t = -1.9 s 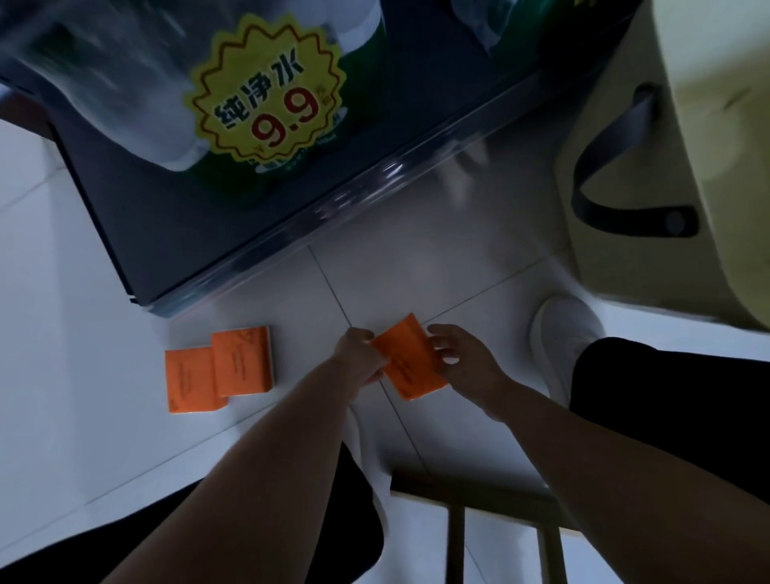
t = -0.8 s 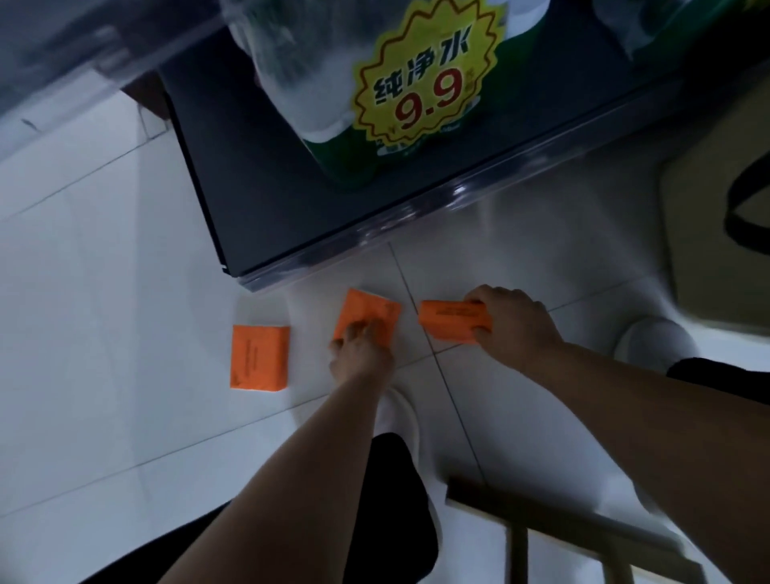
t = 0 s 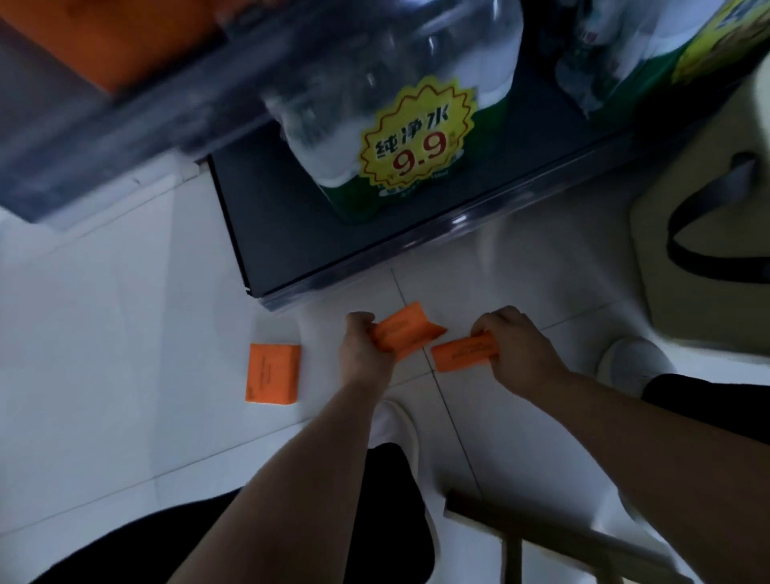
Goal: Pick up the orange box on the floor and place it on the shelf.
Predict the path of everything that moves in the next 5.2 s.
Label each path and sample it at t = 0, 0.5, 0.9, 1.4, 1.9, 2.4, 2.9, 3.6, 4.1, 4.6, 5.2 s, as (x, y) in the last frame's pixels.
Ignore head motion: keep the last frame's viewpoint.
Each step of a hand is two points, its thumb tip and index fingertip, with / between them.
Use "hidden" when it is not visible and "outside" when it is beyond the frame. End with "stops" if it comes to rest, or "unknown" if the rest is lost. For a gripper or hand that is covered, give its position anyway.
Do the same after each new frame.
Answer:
orange tissue box: (464, 352) (488, 345) (280, 342) hidden hidden hidden outside outside outside stops
orange tissue box: (404, 331) (377, 322) outside outside outside outside outside hidden hidden hidden hidden
left hand: (392, 349)/(376, 321) (360, 360)/(325, 319) outside outside outside outside outside outside outside (167, 360)/(146, 357) (269, 381)/(243, 380)
right hand: (499, 356)/(475, 334) (544, 350)/(515, 299) (403, 301)/(308, 82) unknown

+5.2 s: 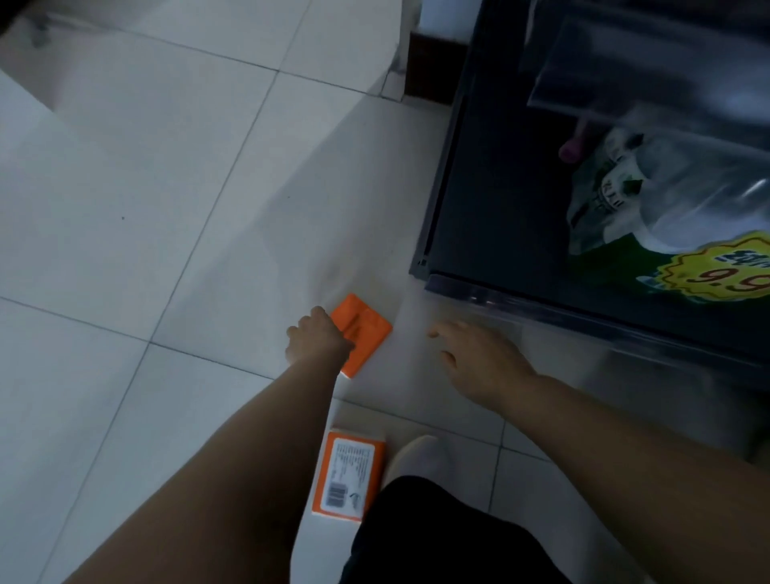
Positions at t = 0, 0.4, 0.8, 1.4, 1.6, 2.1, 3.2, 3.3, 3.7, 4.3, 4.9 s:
orange tissue box: (359, 332) (372, 346) (395, 393) (434, 371) (440, 390) (437, 384) (625, 434) (698, 472) outside hidden hidden
orange tissue box: (348, 476) (348, 476) (348, 476) (363, 395) (353, 394) (357, 364) (501, 376) (574, 406) hidden hidden outside
left hand: (349, 344)/(321, 322) (358, 361)/(344, 335) (357, 449)/(340, 394) (356, 381)/(386, 341) (348, 365)/(359, 347) (345, 377)/(330, 340) (475, 371)/(456, 272) (543, 388)/(534, 245) unknown
right hand: (442, 345)/(425, 324) (425, 352)/(411, 325) (415, 388)/(415, 359) (449, 372)/(459, 345) (454, 388)/(462, 361) (457, 389)/(462, 363) (651, 465)/(675, 405) (735, 507)/(768, 407) unknown

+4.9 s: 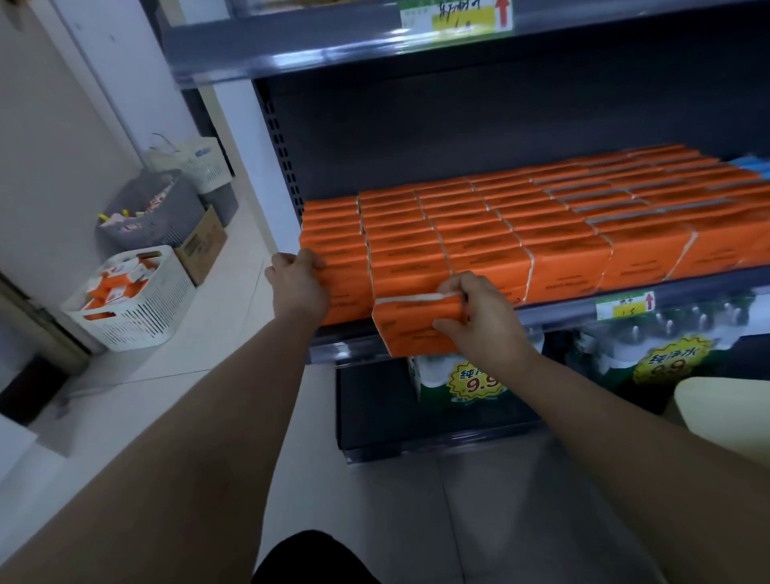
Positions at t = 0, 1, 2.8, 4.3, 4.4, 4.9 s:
orange tissue box: (419, 324) (360, 336) (485, 515) (355, 357) (328, 328) (341, 306)
left hand: (309, 282)/(318, 262) (334, 341)/(323, 324) (469, 499)/(465, 492) (324, 366)/(321, 334) (290, 339)/(295, 308) (309, 304)/(311, 277)
right hand: (437, 320)/(440, 291) (378, 376)/(414, 286) (536, 554)/(513, 531) (463, 385)/(450, 381) (440, 363)/(425, 346) (407, 328)/(362, 269)

